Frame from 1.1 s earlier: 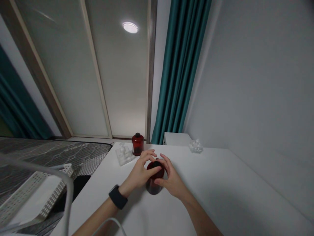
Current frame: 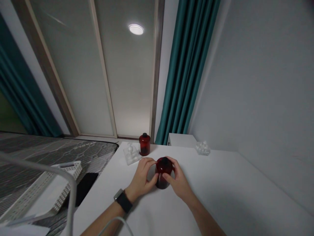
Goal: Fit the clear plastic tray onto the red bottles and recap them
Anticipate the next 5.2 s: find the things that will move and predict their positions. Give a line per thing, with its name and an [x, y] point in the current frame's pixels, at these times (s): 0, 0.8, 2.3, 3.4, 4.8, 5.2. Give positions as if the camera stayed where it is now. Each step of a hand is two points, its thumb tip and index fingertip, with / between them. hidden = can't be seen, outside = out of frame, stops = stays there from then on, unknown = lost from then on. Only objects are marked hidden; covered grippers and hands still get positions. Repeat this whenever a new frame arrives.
red bottle: [163, 173] [163, 160] [163, 147] stops
red bottle: [145, 145] [145, 145] [145, 145] [149, 154] [163, 176] [162, 178]
black bottle cap: [145, 134] [145, 134] [145, 134] [149, 141] [164, 164] [165, 166]
left hand: [156, 172]/[159, 164] [152, 170]/[158, 159] [140, 162]/[141, 160] [144, 161]/[143, 147] [160, 175]/[162, 163] [163, 165]/[169, 159]
right hand: [164, 173]/[166, 158] [164, 158]/[167, 147] [159, 155]/[157, 150] [149, 150]/[150, 138] [164, 181]/[168, 158] [163, 181]/[168, 157]

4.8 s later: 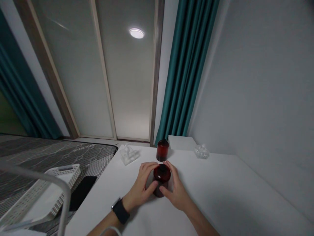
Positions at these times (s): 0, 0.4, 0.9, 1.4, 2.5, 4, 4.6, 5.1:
black bottle cap: [162, 168] [163, 170] [162, 170] [162, 169] [163, 167] [145, 155] [137, 164] [136, 164]
left hand: [158, 180]/[161, 167] [161, 169]/[167, 163] [163, 172]/[163, 170] [161, 177]/[158, 166] [162, 178]/[162, 165] [145, 159]/[148, 153] [134, 167]/[138, 162] [135, 166]/[139, 161]

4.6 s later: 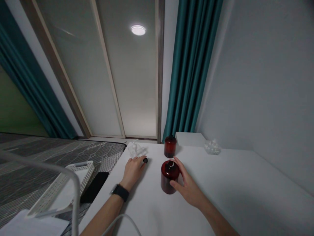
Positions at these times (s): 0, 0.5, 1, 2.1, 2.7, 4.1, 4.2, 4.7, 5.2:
red bottle: [170, 178] [170, 178] [170, 176] [169, 164] stops
clear square plastic bottle: [212, 149] [212, 149] [212, 149] [212, 149] [213, 146] [196, 163] [194, 164] [182, 181] [175, 191]
white pump dispenser top: [214, 142] [214, 142] [214, 142] [214, 142] [215, 140] [198, 157] [196, 157] [183, 177] [176, 183]
left hand: [143, 163]/[146, 158] [144, 163]/[147, 157] [165, 181]/[168, 168] [167, 183]/[178, 176] [167, 182]/[178, 176] [168, 183]/[175, 178] [167, 182]/[175, 178] [170, 184]/[173, 173] [175, 189]/[177, 184]
right hand: [172, 181]/[174, 158] [172, 181]/[174, 158] [171, 180]/[172, 158] [199, 158]/[199, 154] [210, 146]/[218, 145] [193, 168]/[198, 161] [192, 170]/[197, 161] [183, 195]/[181, 176] [178, 206]/[174, 182]

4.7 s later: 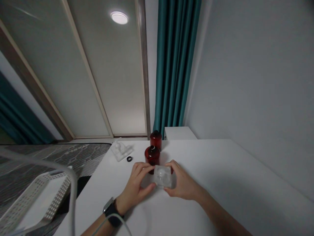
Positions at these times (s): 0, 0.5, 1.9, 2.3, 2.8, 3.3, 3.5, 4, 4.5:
clear square plastic bottle: [162, 177] [156, 187] stops
white pump dispenser top: [162, 173] [156, 180] [155, 179] stops
left hand: [153, 180]/[156, 169] [158, 185]/[160, 179] [161, 184]/[155, 181] [158, 194]/[154, 181] [155, 195]/[155, 174] stops
right hand: [167, 189]/[164, 171] [162, 201]/[158, 178] [161, 201]/[160, 180] [164, 202]/[161, 177] [161, 183]/[160, 167] [159, 184]/[158, 166] [163, 181]/[159, 166] stops

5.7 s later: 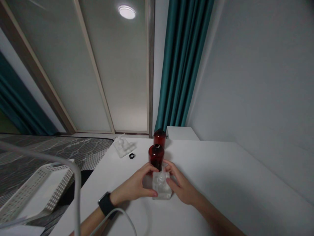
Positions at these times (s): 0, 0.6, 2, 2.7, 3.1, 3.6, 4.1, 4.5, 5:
white pump dispenser top: [162, 176] [168, 175] [178, 166] [175, 164] [175, 164] [176, 164] [176, 164] [177, 162] [184, 158]
right hand: [166, 180]/[163, 161] [169, 178]/[166, 160] [175, 169]/[175, 155] [173, 168]/[172, 155] [173, 168]/[172, 155] [174, 167]/[173, 155] [174, 166]/[173, 154] [176, 161]/[174, 152] [182, 158]/[182, 153]

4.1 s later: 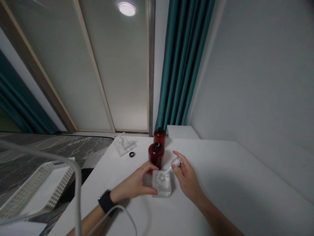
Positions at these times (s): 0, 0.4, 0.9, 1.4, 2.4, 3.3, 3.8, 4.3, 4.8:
white pump dispenser top: [176, 163] [177, 160] [183, 157] [183, 156] [183, 154] [186, 154] stops
left hand: [158, 194]/[159, 172] [158, 193]/[159, 173] [156, 192]/[158, 172] [156, 191]/[159, 172] [157, 191]/[159, 172] [157, 191]/[159, 172] [158, 191]/[159, 172] [148, 167]/[151, 168] [146, 158]/[146, 145]
right hand: [174, 164]/[172, 152] [176, 159]/[174, 151] [181, 156]/[182, 152] [182, 156]/[182, 151] [184, 158]/[184, 153] [186, 159]/[186, 155] [186, 157]/[184, 154] [174, 167]/[170, 161] [160, 199]/[157, 171]

